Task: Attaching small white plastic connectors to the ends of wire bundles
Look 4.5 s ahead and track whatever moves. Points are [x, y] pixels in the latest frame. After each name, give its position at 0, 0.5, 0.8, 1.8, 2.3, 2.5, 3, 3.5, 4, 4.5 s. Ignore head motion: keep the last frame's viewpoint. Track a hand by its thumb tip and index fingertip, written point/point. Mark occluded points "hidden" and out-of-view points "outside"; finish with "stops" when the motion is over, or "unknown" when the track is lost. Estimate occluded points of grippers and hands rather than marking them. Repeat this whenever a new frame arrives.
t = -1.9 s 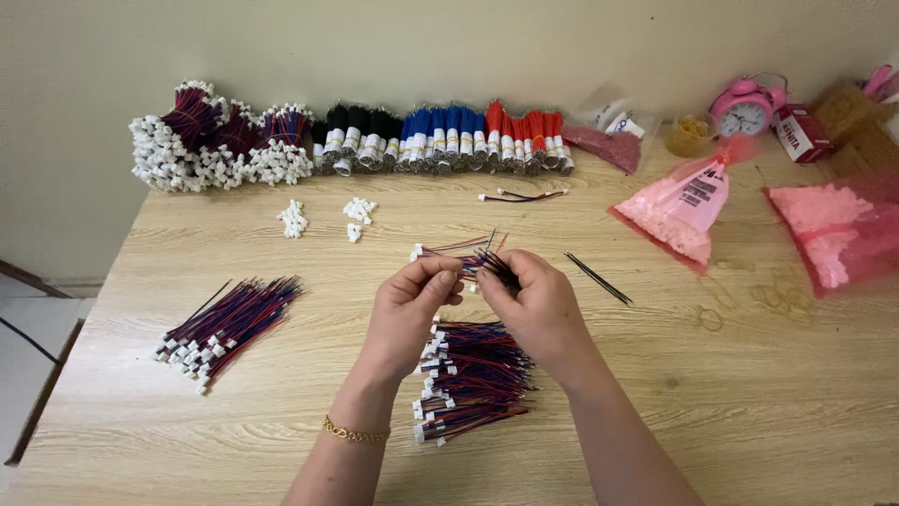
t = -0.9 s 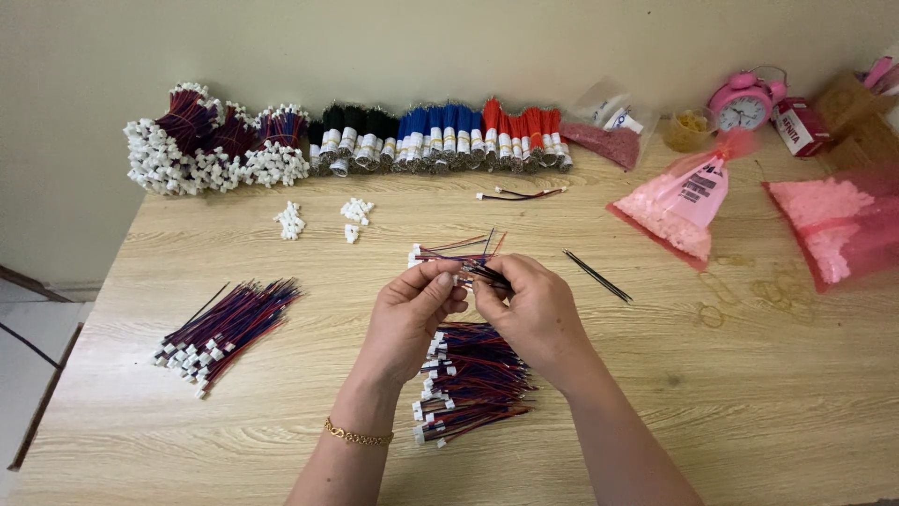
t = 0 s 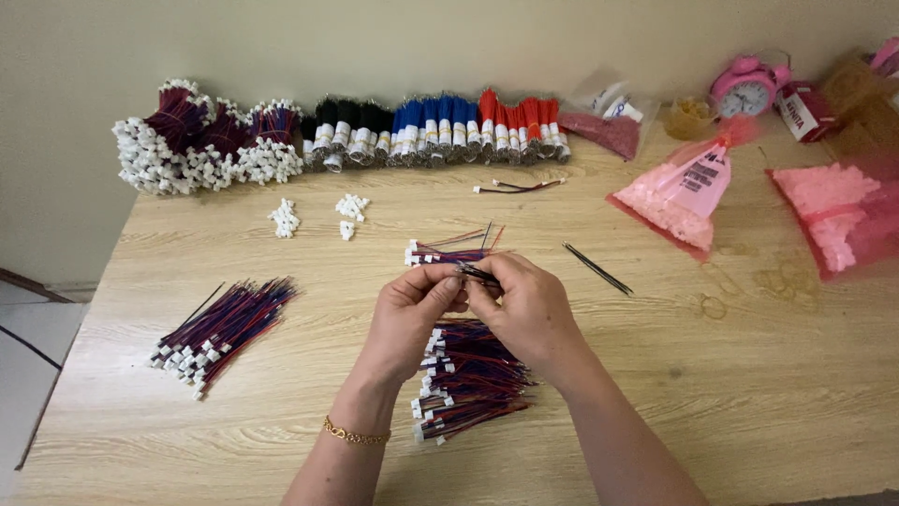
bunch of black wires: [485, 277] [535, 232] [515, 257] [496, 269] [497, 270] [497, 272] [496, 273] [486, 273] [508, 237] [492, 251]
red and blue wires with white connector: [462, 277] [470, 310] hidden hidden hidden hidden hidden hidden hidden hidden
red and blue wires with white connector: hidden [484, 252] [482, 261] [463, 287] [462, 271] [463, 271] [464, 270] [463, 269] hidden hidden
left hand: [454, 281]/[461, 272] [462, 293]/[455, 287] [473, 274]/[460, 270] [453, 273]/[458, 267] [449, 270]/[459, 254] [450, 270]/[457, 253] [450, 271]/[457, 257] [454, 276]/[457, 264] [416, 269]/[416, 262] [422, 249]/[422, 241]
right hand: [466, 281]/[471, 278] [531, 236]/[518, 239] [501, 256]/[499, 257] [470, 271]/[468, 271] [474, 273]/[474, 274] [473, 274]/[473, 278] [473, 271]/[476, 278] [467, 272]/[468, 276] [501, 238]/[498, 249] [487, 256]/[485, 264]

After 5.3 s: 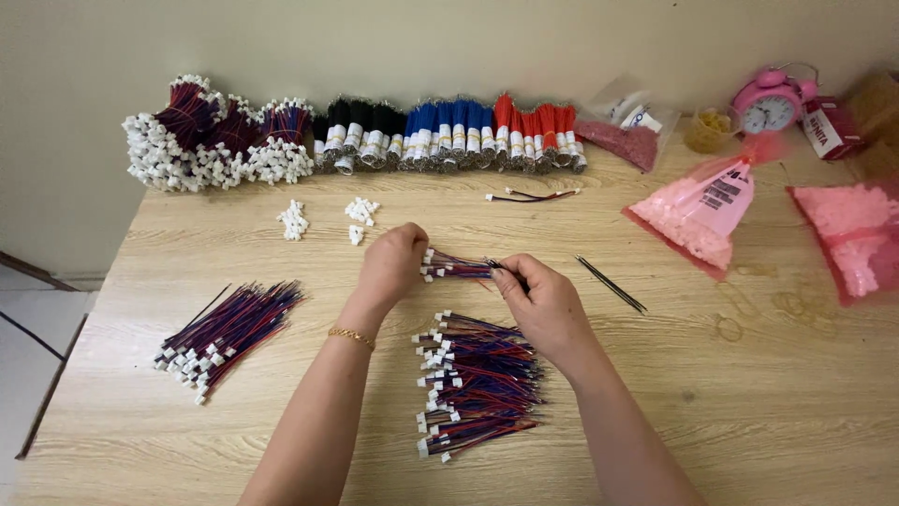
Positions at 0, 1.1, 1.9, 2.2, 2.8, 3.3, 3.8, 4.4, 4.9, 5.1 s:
bunch of black wires: [508, 271] [508, 290] [510, 290] [505, 294] [502, 297] [502, 294] [497, 292] [525, 254] [513, 279] [513, 282]
red and blue wires with white connector: [440, 256] [474, 285] [487, 281] [486, 283] [473, 292] [475, 291] [477, 287] [475, 285] hidden hidden
left hand: [425, 247]/[426, 245] [457, 283]/[462, 276] [461, 292]/[457, 294] [457, 293]/[452, 286] [453, 294]/[460, 285] [456, 293]/[463, 285] [463, 295]/[468, 286] [458, 303]/[446, 293] [444, 291]/[440, 284] [440, 288]/[439, 286]
right hand: [499, 274]/[494, 279] [490, 282]/[485, 285] [490, 291]/[486, 284] [485, 293]/[486, 288] [480, 298]/[481, 297] [483, 295]/[487, 296] [474, 295]/[477, 295] [523, 260]/[514, 271] [499, 278]/[492, 282] [497, 279]/[491, 281]

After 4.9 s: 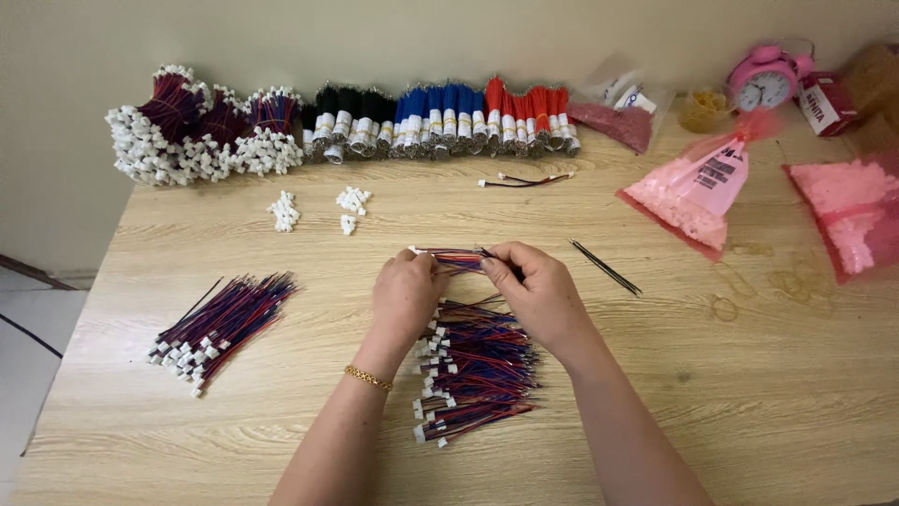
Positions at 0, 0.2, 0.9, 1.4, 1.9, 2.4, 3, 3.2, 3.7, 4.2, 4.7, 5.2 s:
bunch of black wires: [503, 263] [503, 265] [495, 269] [496, 275] [494, 275] [492, 275] [488, 275] [481, 276] [482, 279] [488, 264] [492, 276] [494, 274]
red and blue wires with white connector: [458, 264] [457, 265] [455, 260] [465, 276] [462, 273] [464, 273] [464, 275] [461, 274] [457, 289] hidden hidden hidden
red and blue wires with white connector: hidden hidden hidden hidden hidden hidden hidden hidden hidden [445, 275] [462, 266] [477, 262]
left hand: [436, 278]/[432, 271] [433, 275]/[432, 273] [443, 263]/[447, 253] [460, 273]/[467, 266] [449, 266]/[459, 260] [447, 265]/[459, 260] [450, 266]/[460, 263] [452, 269]/[461, 268] [443, 271]/[453, 274] [423, 290]/[420, 281] [449, 272]/[456, 262] [456, 277]/[460, 275]
right hand: [488, 262]/[481, 266] [486, 263]/[481, 265] [478, 267]/[470, 270] [476, 275]/[474, 272] [476, 277]/[474, 274] [473, 276]/[476, 276] [474, 272]/[478, 273] [469, 274]/[470, 277] [465, 283]/[467, 279] [478, 271]/[479, 279] [474, 275]/[466, 277] [473, 279]/[472, 275]

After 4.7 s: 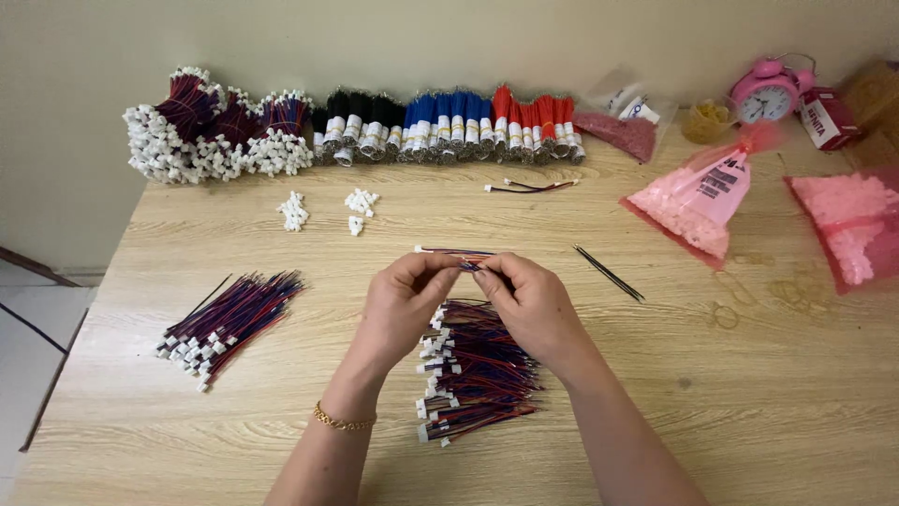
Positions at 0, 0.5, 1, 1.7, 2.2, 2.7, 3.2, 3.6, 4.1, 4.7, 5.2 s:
bunch of black wires: [497, 275] [500, 273] [498, 271] [499, 268] [494, 270] [495, 269] [511, 254] [508, 251] [503, 265] [502, 270] [502, 273]
red and blue wires with white connector: [468, 266] [483, 262] [474, 272] [476, 272] [474, 274] [473, 275] [476, 297] hidden hidden hidden hidden
left hand: [455, 271]/[463, 261] [462, 277]/[466, 274] [455, 266]/[470, 268] [458, 267]/[473, 267] [459, 268]/[473, 267] [466, 269]/[478, 269] [454, 292]/[460, 287] [434, 261]/[433, 246] [442, 250]/[443, 247] [454, 272]/[452, 268] [461, 265]/[469, 261]
right hand: [479, 274]/[472, 276] [478, 278]/[478, 274] [481, 277]/[485, 273] [484, 275]/[486, 275] [485, 273]/[488, 278] [480, 274]/[482, 274] [501, 264]/[502, 285] [503, 256]/[504, 266] [492, 267]/[485, 263] [490, 274]/[483, 271] [489, 274]/[481, 272]

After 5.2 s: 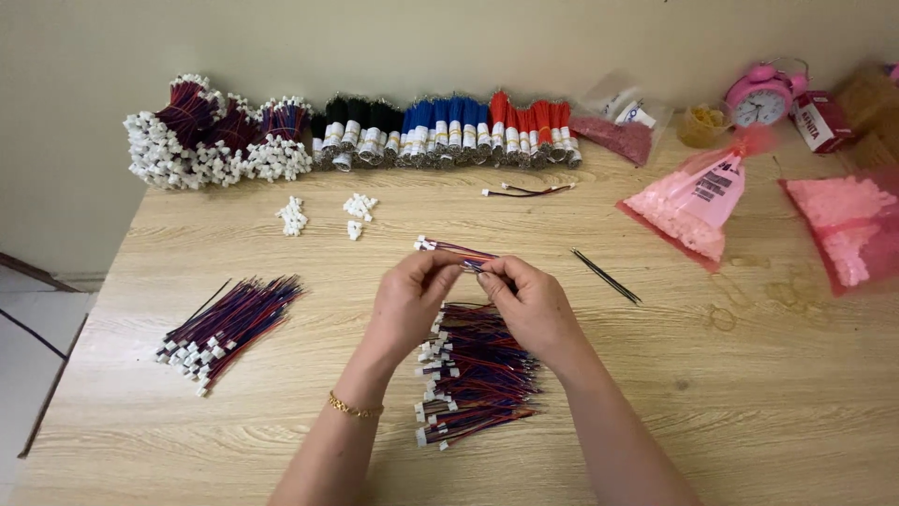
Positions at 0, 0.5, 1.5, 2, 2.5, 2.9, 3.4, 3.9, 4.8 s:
bunch of black wires: [499, 277] [499, 277] [497, 277] [489, 278] [493, 269] [511, 254] [501, 272] [498, 278] [496, 280]
red and blue wires with white connector: [471, 267] [472, 275] [473, 273] [469, 276] [471, 300] hidden hidden hidden hidden
red and blue wires with white connector: hidden hidden hidden hidden hidden hidden [459, 257] [477, 264] [471, 276]
left hand: [458, 269]/[466, 265] [463, 276]/[469, 278] [456, 267]/[471, 270] [460, 269]/[472, 272] [452, 296]/[457, 295] [434, 264]/[430, 251] [439, 256]/[434, 248] [454, 272]/[460, 266] [459, 279]/[466, 269]
right hand: [486, 278]/[479, 276] [482, 280]/[478, 278] [483, 276]/[486, 276] [479, 280]/[482, 279] [487, 276]/[481, 280] [506, 258]/[506, 262] [486, 270]/[480, 268] [483, 277]/[478, 269] [486, 276]/[483, 277]

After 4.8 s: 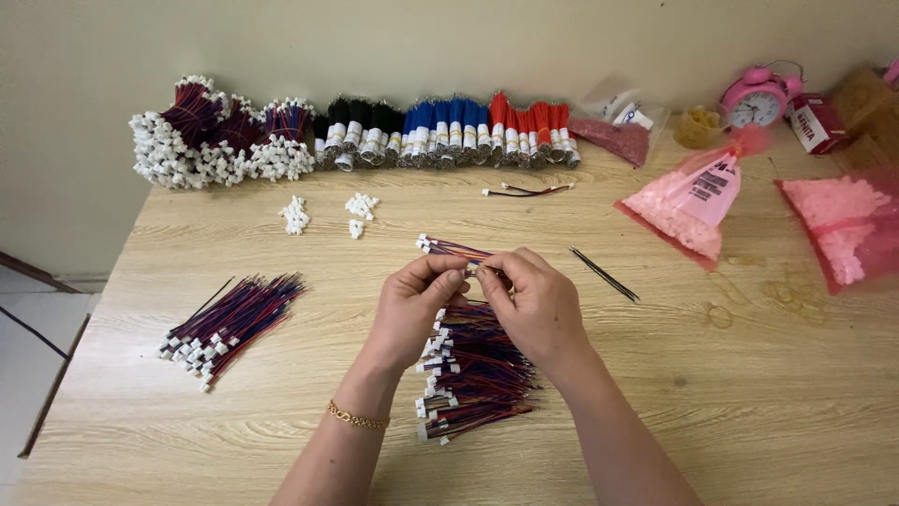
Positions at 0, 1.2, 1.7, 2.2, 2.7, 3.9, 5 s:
red and blue wires with white connector: hidden hidden [456, 253] [453, 247] [463, 259] [472, 273] [476, 275]
left hand: [458, 274]/[466, 264] [463, 288]/[471, 278] [432, 261]/[432, 249] [424, 253]/[423, 244] [444, 259]/[449, 249] [458, 271]/[464, 263] [467, 274]/[471, 265]
right hand: [485, 269]/[482, 270] [479, 286]/[480, 290] [482, 271]/[485, 270] [483, 267]/[477, 263] [479, 266]/[479, 268] [486, 271]/[489, 279] [486, 273]/[492, 285]

